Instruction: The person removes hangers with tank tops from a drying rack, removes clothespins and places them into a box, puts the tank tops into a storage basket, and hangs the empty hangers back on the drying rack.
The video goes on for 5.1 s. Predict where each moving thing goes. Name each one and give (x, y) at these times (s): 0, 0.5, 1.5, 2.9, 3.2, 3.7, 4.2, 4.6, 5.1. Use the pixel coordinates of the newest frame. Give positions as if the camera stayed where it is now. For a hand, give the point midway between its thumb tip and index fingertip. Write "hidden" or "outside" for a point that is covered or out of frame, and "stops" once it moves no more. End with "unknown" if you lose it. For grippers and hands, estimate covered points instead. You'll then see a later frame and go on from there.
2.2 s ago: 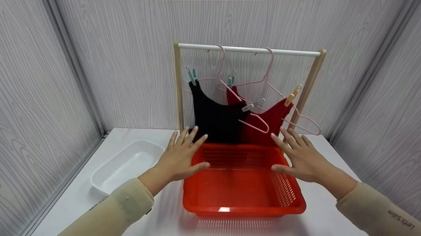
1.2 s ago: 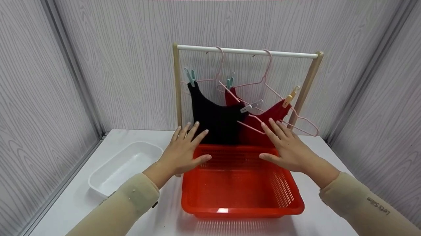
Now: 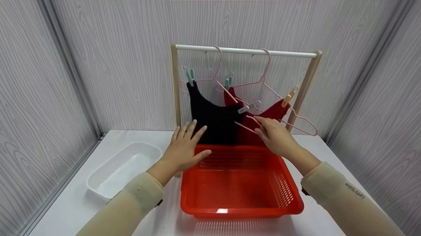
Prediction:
pink wire hanger: (216, 81) (216, 82) (216, 82) (242, 77) (246, 78) (243, 83) (236, 86) (233, 90) (237, 90)
black tank top: (216, 125) (215, 125) (217, 125) (231, 125) (234, 126) (232, 128) (229, 130) stops
teal clothespin: (189, 77) (189, 76) (187, 79) (204, 72) (206, 74) (203, 81) (195, 86) (193, 92) (195, 89)
white clothespin: (245, 109) (245, 109) (248, 107) (277, 107) (281, 108) (282, 111) (276, 112) stops
right hand: (251, 121) (248, 118) (250, 112) (277, 113) (281, 114) (282, 116) (276, 117) stops

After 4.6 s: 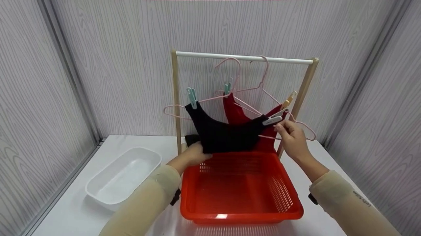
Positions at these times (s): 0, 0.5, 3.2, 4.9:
pink wire hanger: (232, 96) (236, 96) (236, 98) (242, 94)
black tank top: (227, 137) (227, 136) (224, 144) (228, 147)
teal clothespin: (192, 98) (194, 95) (195, 98) (200, 93)
left hand: (208, 144) (201, 129) unknown

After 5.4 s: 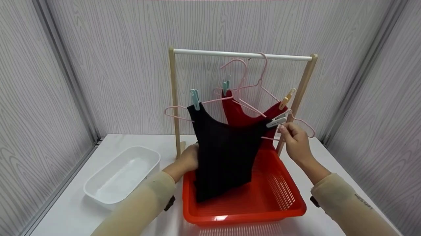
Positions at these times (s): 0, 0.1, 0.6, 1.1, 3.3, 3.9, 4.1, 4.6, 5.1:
pink wire hanger: (237, 98) (237, 99) (237, 99) (238, 99) (240, 101) (239, 102) (240, 102) (239, 104) (239, 107)
black tank top: (225, 156) (225, 156) (225, 157) (227, 155) (229, 161) (229, 162) (230, 162) (230, 164) (231, 166)
teal clothespin: (195, 100) (195, 100) (195, 100) (197, 98) (200, 102) (200, 104) (200, 103) (200, 107) (200, 109)

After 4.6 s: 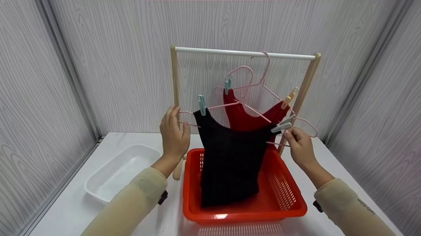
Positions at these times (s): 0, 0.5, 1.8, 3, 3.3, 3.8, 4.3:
pink wire hanger: (241, 104) (240, 106) (238, 112) stops
teal clothespin: (202, 106) (202, 108) (197, 115) (193, 113) (190, 112) (181, 113) (167, 116)
left hand: (180, 112) (192, 109) (199, 111) (194, 110) (191, 109) (183, 109) (168, 113)

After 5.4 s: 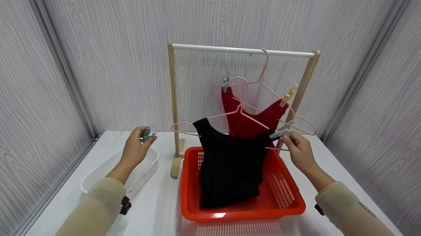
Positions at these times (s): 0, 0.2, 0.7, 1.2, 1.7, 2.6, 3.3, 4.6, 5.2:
teal clothespin: (147, 134) (145, 138) (141, 156) (138, 165) (138, 173) (138, 174) (130, 178) stops
left hand: (150, 129) (147, 133) (140, 153) (134, 164) (130, 172) (130, 174) (132, 158) (171, 108) (197, 109)

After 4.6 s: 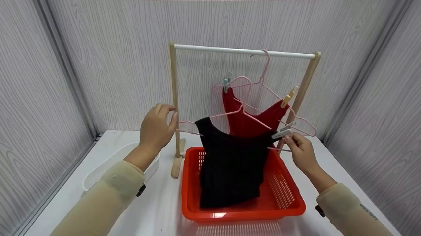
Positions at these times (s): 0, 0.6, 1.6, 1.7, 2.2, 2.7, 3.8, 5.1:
pink wire hanger: (242, 111) (241, 111) (240, 111) (240, 111) (237, 110) (235, 110) (232, 113) (230, 114)
black tank top: (234, 167) (233, 166) (235, 169) (235, 171) (238, 175) (241, 178) stops
left hand: (172, 108) (199, 109) (250, 114) (253, 115) (265, 118) (273, 120) (278, 131) (278, 131)

